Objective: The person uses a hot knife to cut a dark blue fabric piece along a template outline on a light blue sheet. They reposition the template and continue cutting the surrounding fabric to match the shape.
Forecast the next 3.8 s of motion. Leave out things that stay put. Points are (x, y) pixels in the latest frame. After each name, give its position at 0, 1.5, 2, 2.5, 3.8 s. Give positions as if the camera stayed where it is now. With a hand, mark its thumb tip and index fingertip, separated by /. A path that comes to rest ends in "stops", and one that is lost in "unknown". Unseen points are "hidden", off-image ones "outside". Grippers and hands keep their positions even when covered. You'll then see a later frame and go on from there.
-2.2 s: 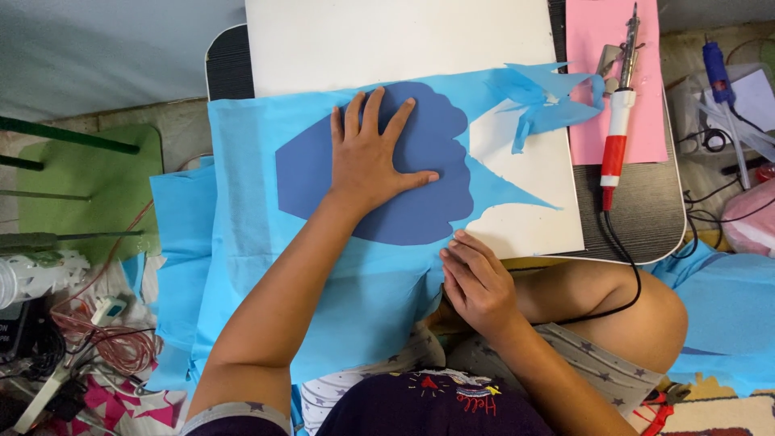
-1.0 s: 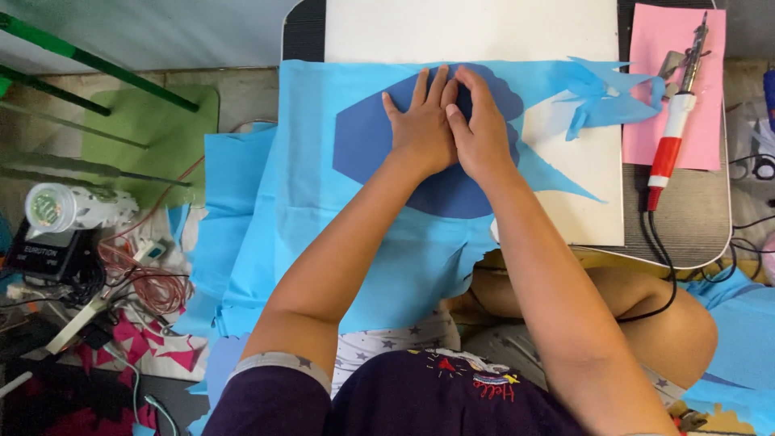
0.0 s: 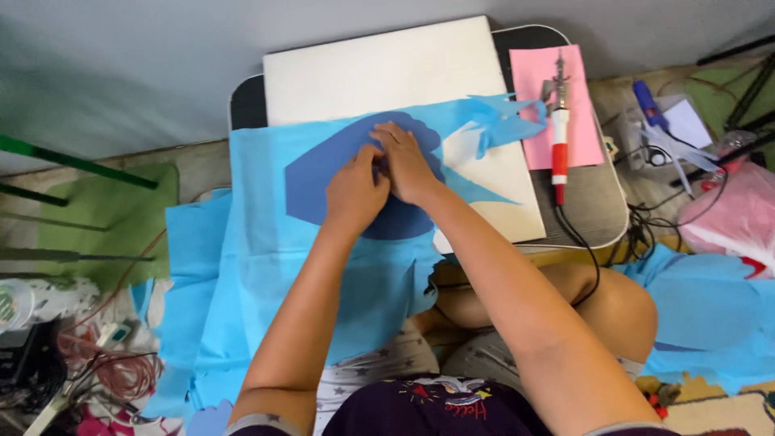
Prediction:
dark blue scalloped template: (366, 178) (352, 169) stops
left hand: (381, 180)/(382, 161) (402, 212)/(396, 153) (397, 219)/(383, 147) (389, 227)/(373, 152) (401, 222)/(380, 144)
right hand: (378, 164)/(372, 135) (432, 185)/(426, 182) (428, 147)/(421, 123) (394, 91)/(391, 57) (549, 28)/(555, 35)

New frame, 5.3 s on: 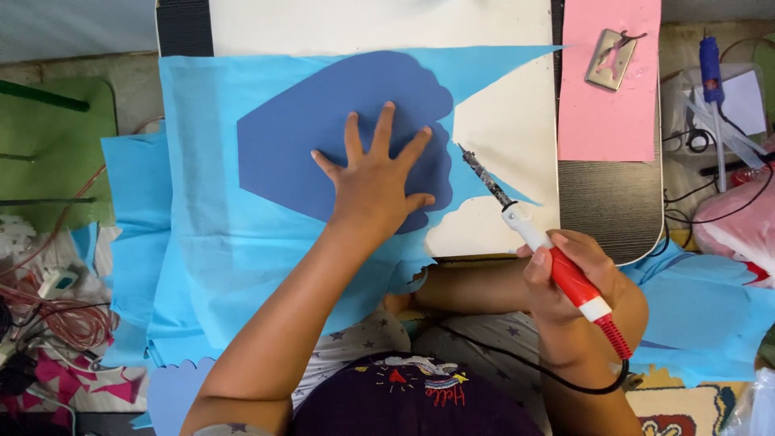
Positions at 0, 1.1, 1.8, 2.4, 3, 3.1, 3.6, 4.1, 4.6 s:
red and white hot knife: (535, 239) (512, 237) (483, 241) (481, 249) (487, 245) (503, 242) (552, 215) (533, 229) (507, 232)
left hand: (431, 199)/(425, 131) (432, 203)/(433, 143) stops
right hand: (543, 249)/(559, 241) (533, 246)/(541, 245) (491, 247)/(500, 243) (495, 254)/(504, 254) (503, 248)/(512, 253) (518, 242)/(526, 245) (568, 222)/(569, 216) (538, 237)/(548, 234) (508, 242)/(517, 238)

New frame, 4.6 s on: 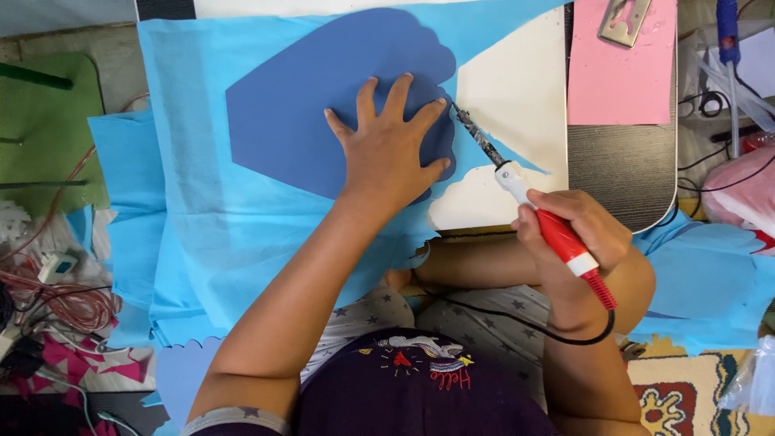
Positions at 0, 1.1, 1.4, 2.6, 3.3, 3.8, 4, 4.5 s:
red and white hot knife: (522, 194) (557, 192) (554, 192) (500, 238) (478, 262) (534, 251) (545, 255) (531, 251)
right hand: (521, 207)/(531, 202) (557, 203)/(569, 199) (555, 202)/(566, 197) (495, 249)/(506, 248) (470, 268)/(483, 275) (529, 261)/(539, 258) (540, 266)/(549, 263) (524, 261)/(534, 260)

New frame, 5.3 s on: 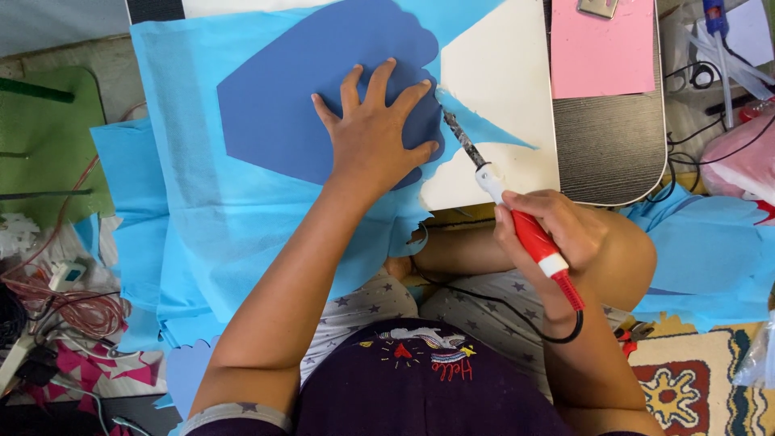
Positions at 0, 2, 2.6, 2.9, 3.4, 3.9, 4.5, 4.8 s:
red and white hot knife: (501, 196) (523, 262) (562, 207) (553, 197) (562, 190) (561, 189) (573, 180) (582, 169)
left hand: (433, 147)/(427, 89) (434, 149)/(429, 81) (426, 152)/(435, 78) (427, 151)/(439, 77) (427, 150)/(439, 81) stops
right hand: (500, 201)/(508, 201) (525, 272)/(532, 281) (564, 222)/(578, 207) (557, 213)/(566, 198) (567, 205)/(575, 191) (562, 209)/(574, 194) (574, 203)/(587, 184) (586, 196)/(598, 174)

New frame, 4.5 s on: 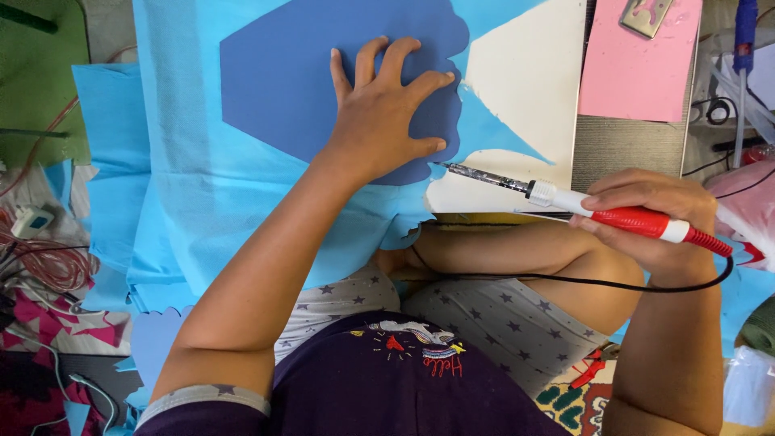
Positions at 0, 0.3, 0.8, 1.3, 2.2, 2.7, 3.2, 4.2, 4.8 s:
red and white hot knife: (573, 202) (584, 192) (595, 170) (605, 132) (601, 72) (622, 77) (639, 81) (539, 240) (520, 258)
left hand: (440, 146)/(447, 85) (441, 148)/(449, 81) (445, 145)/(455, 77) (446, 146)/(456, 76) (451, 147)/(462, 71) (451, 148)/(460, 71) (445, 150)/(461, 78) (431, 160)/(466, 66) (431, 166)/(466, 65)
right hand: (570, 226)/(587, 209) (583, 221)/(600, 201) (604, 204)/(608, 178) (633, 160)/(614, 134) (638, 86)/(617, 62) unknown

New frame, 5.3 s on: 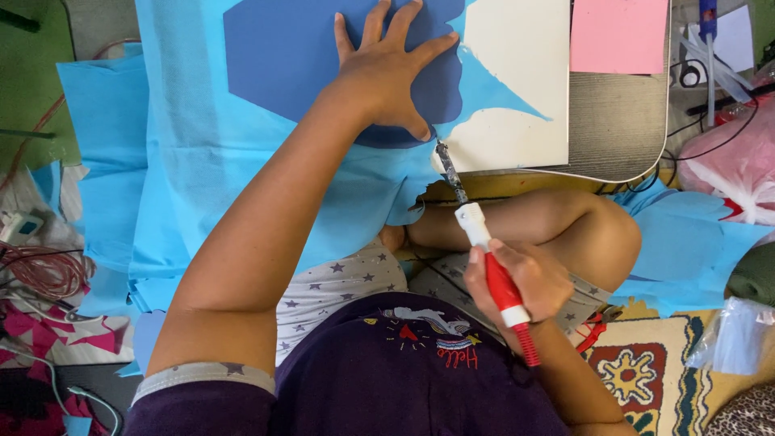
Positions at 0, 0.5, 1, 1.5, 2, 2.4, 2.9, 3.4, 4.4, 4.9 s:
red and white hot knife: (481, 237) (594, 230) (533, 212) (530, 203) (554, 168) (571, 157) (583, 137) (592, 124) (701, 135) (553, 221)
left hand: (427, 141)/(452, 37) (438, 130)/(456, 39) (411, 149)/(459, 38) (415, 146)/(461, 39) (425, 148)/(466, 38) (430, 139)/(471, 35) (441, 135)/(471, 33) (451, 131)/(474, 31) (423, 135)/(472, 28) (412, 128)/(465, 54)
right hand: (478, 247)/(492, 243) (590, 250)/(617, 239) (538, 233)/(549, 220) (538, 221)/(546, 212) (560, 185)/(569, 173) (579, 177)/(589, 162) (594, 158)/(600, 142) (610, 146)/(608, 125) (707, 137)/(686, 177) (556, 238)/(588, 221)

